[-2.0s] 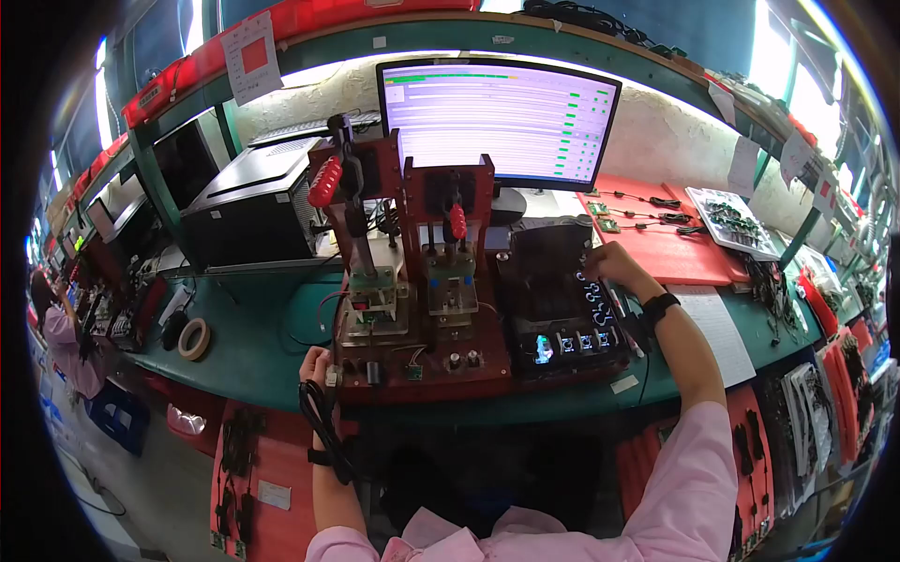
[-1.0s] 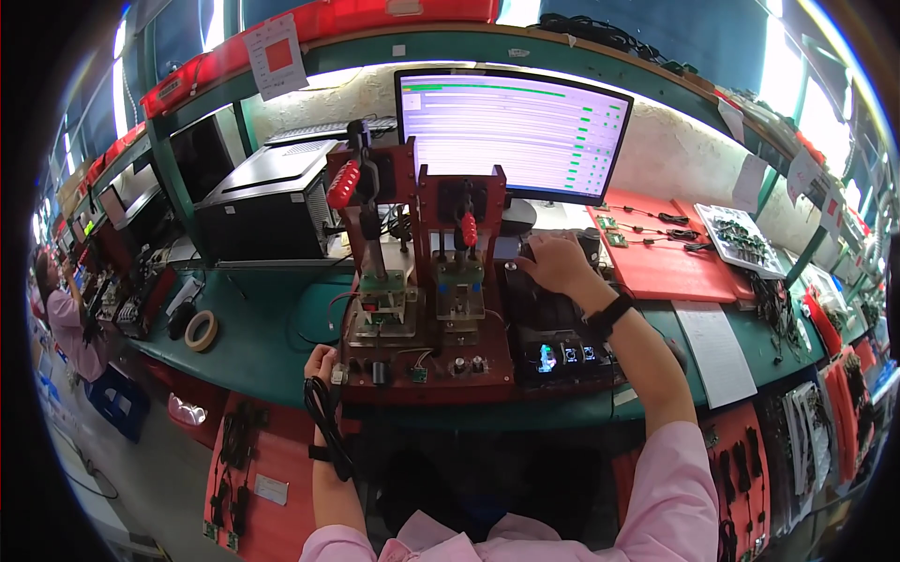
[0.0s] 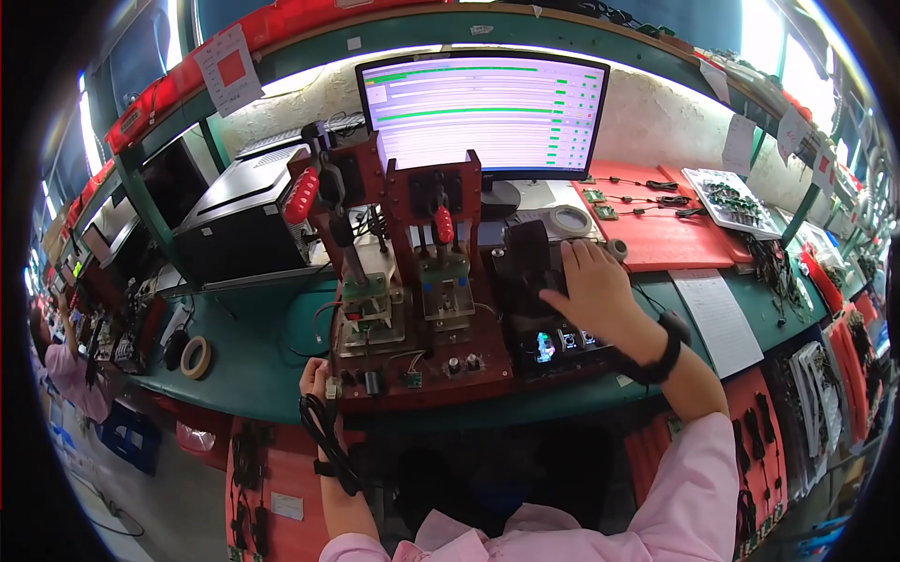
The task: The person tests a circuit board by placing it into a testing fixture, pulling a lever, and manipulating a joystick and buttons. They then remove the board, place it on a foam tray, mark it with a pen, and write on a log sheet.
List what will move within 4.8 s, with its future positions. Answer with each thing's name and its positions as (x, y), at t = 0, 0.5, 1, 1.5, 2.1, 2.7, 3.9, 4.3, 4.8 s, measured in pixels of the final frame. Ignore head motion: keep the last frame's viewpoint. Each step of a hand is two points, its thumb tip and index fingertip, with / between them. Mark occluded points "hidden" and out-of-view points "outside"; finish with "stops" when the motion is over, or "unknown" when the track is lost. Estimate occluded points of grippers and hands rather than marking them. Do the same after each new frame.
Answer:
black throttle joystick handle: (546, 267) (541, 235) (541, 234) (540, 231) (538, 232) (542, 232) (542, 231) (544, 234) (542, 242)
right hand: (545, 291)/(566, 246) (505, 224)/(522, 223) (501, 219)/(526, 233) (492, 224)/(507, 223) (490, 225)/(507, 228) (490, 221)/(510, 230) (491, 219)/(507, 228) (502, 227)/(514, 231) (666, 331)/(672, 310)

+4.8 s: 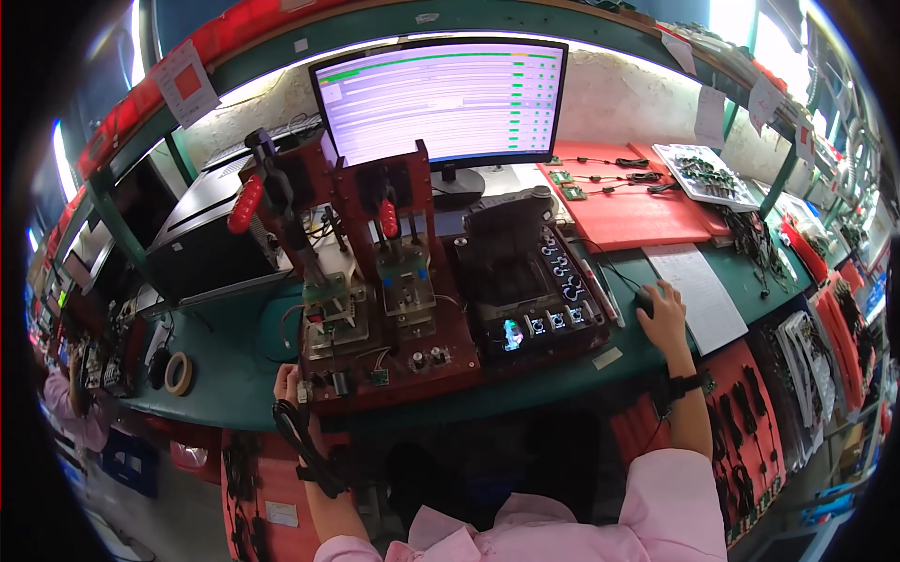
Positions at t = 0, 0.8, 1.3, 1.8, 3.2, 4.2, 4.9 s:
green circuit board with coiled black USB cable: (292, 429) (294, 428) (294, 427) (294, 426) (293, 429) (291, 428) (307, 444)
left hand: (294, 377)/(302, 367) (290, 370)/(300, 373) (293, 368)/(301, 377) (292, 367)/(300, 373) (293, 368)/(299, 372) (291, 377)/(297, 371) (284, 433)/(318, 435)
right hand: (642, 309)/(648, 288) (646, 305)/(651, 287) (647, 307)/(652, 289) (648, 306)/(653, 289) (641, 306)/(643, 288) (642, 304)/(646, 286) (451, 305)/(418, 245)

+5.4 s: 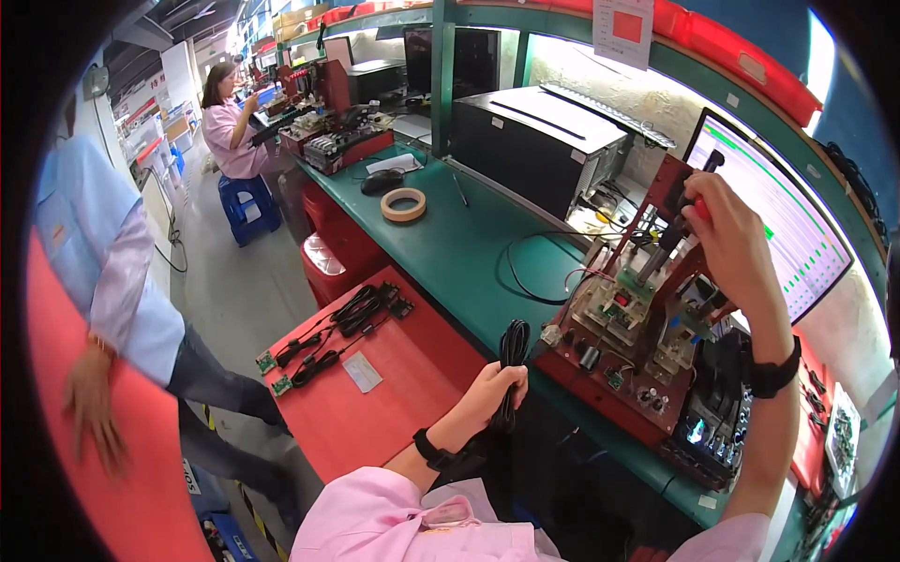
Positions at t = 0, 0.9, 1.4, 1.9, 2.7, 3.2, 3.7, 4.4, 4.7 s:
green circuit board with coiled black USB cable: (512, 368) (470, 412) (615, 250) (612, 238) (661, 500) (693, 523) (742, 561) outside outside
red-handled toggle clamp lever: (699, 207) (726, 136) stops
left hand: (523, 373)/(514, 387) (479, 403)/(484, 397) (410, 371)/(427, 370) (452, 393)/(458, 376) (629, 494)/(653, 467) (741, 535)/(745, 519) (796, 501)/(797, 496) outside outside
right hand: (705, 202)/(702, 179) (630, 357)/(631, 325) (601, 303)/(599, 283) (594, 301)/(598, 286) (667, 542)/(674, 538) outside/(610, 540) outside unknown

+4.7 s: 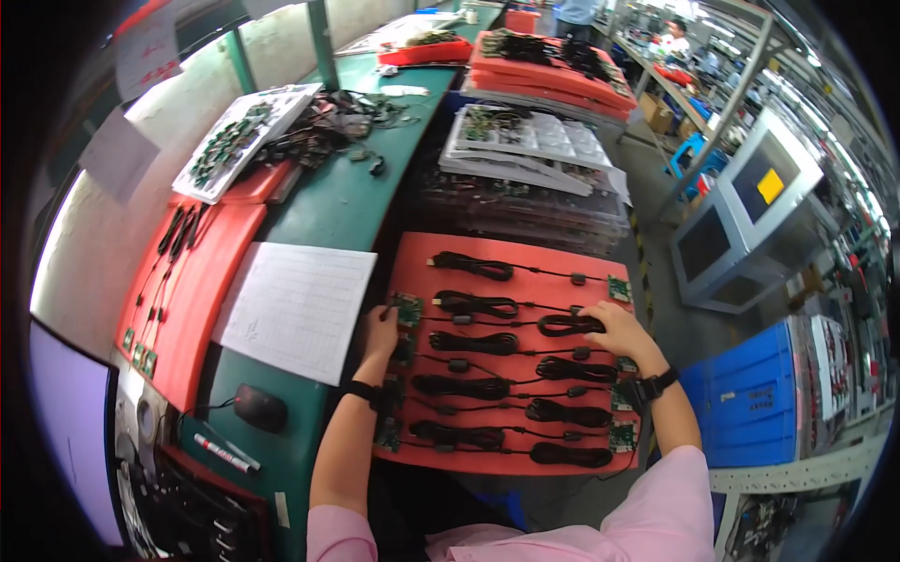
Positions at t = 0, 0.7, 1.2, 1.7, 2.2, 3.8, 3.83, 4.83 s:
green circuit board with coiled black USB cable: (517, 322) (494, 320) stops
left hand: (393, 307)/(388, 308) (424, 351)/(404, 323) outside/(365, 551) outside outside outside outside outside
right hand: (591, 339)/(588, 317) (579, 429)/(568, 398) (414, 548)/(402, 543) outside outside unknown

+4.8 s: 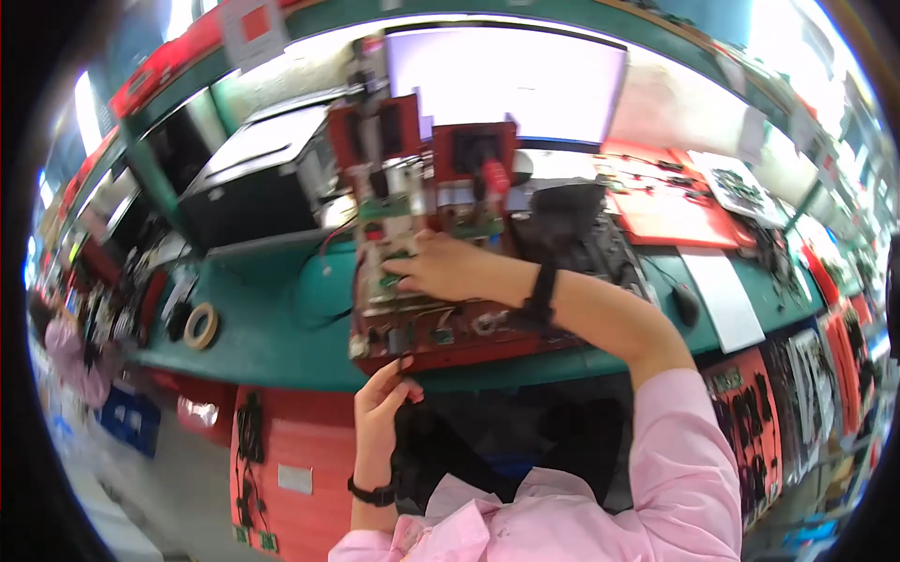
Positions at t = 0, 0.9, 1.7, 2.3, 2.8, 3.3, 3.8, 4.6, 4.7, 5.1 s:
green circuit board with coiled black USB cable: (398, 339) hidden (339, 437) (324, 422) (371, 406) (365, 406) (355, 403) (345, 392) (343, 393) (351, 415)
red-handled toggle clamp lever: (368, 49) (327, 34) (334, 143) (332, 156) (340, 164) (342, 162) (340, 161) (347, 143) stops
left hand: (403, 387)/(406, 360) (406, 427)/(387, 394) (331, 461)/(320, 446) (301, 402)/(300, 384) (356, 379)/(349, 374) (349, 380)/(340, 380) (344, 379)/(339, 377) (325, 381)/(310, 349) (321, 374)/(307, 342) (365, 340)/(359, 329)
right hand: (404, 291)/(394, 272) (294, 60)/(327, 30) (314, 188)/(321, 195) (348, 203)/(323, 217) (356, 202)/(328, 216) (352, 201)/(328, 216) (351, 204)/(327, 219) (392, 327)/(384, 320) (391, 329)/(388, 323) (377, 340)/(380, 331)

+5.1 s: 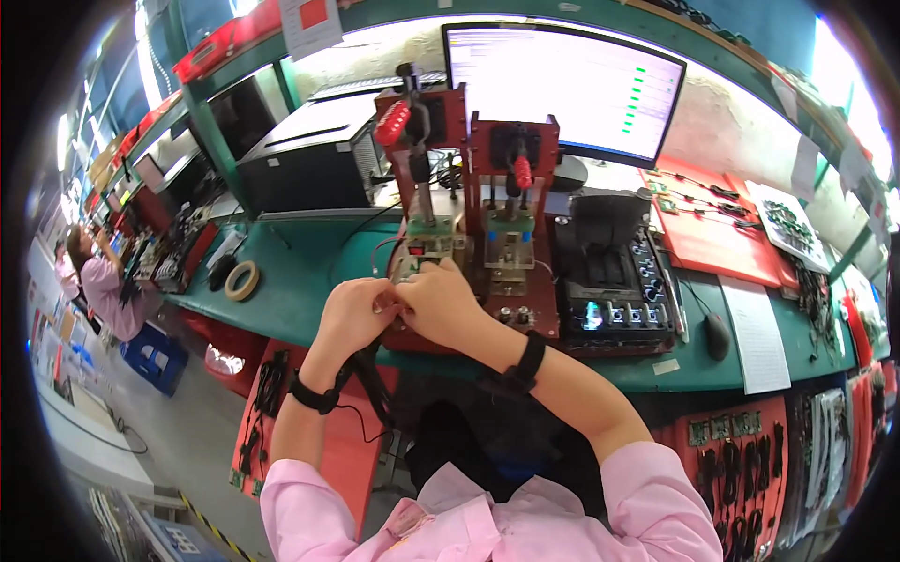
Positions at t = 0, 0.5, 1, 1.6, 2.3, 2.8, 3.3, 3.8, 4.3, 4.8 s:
green circuit board with coiled black USB cable: (367, 377) (364, 363) (364, 366) (364, 365) (378, 386) (353, 338) stops
left hand: (396, 309)/(392, 298) (395, 302)/(389, 293) (393, 302)/(385, 293) (391, 300)/(387, 295) (388, 320)/(390, 306) (438, 369)/(435, 344) (424, 357)/(420, 336) (432, 367)/(427, 341) (427, 366)/(427, 339) (419, 369)/(419, 342)
right hand: (408, 312)/(412, 304) (409, 308)/(409, 299) (406, 311)/(400, 298) (410, 314)/(407, 301) (411, 314)/(409, 305) (446, 311)/(439, 305) (450, 332)/(440, 319) (451, 335)/(440, 323) (467, 315)/(464, 307) (459, 319)/(456, 313)

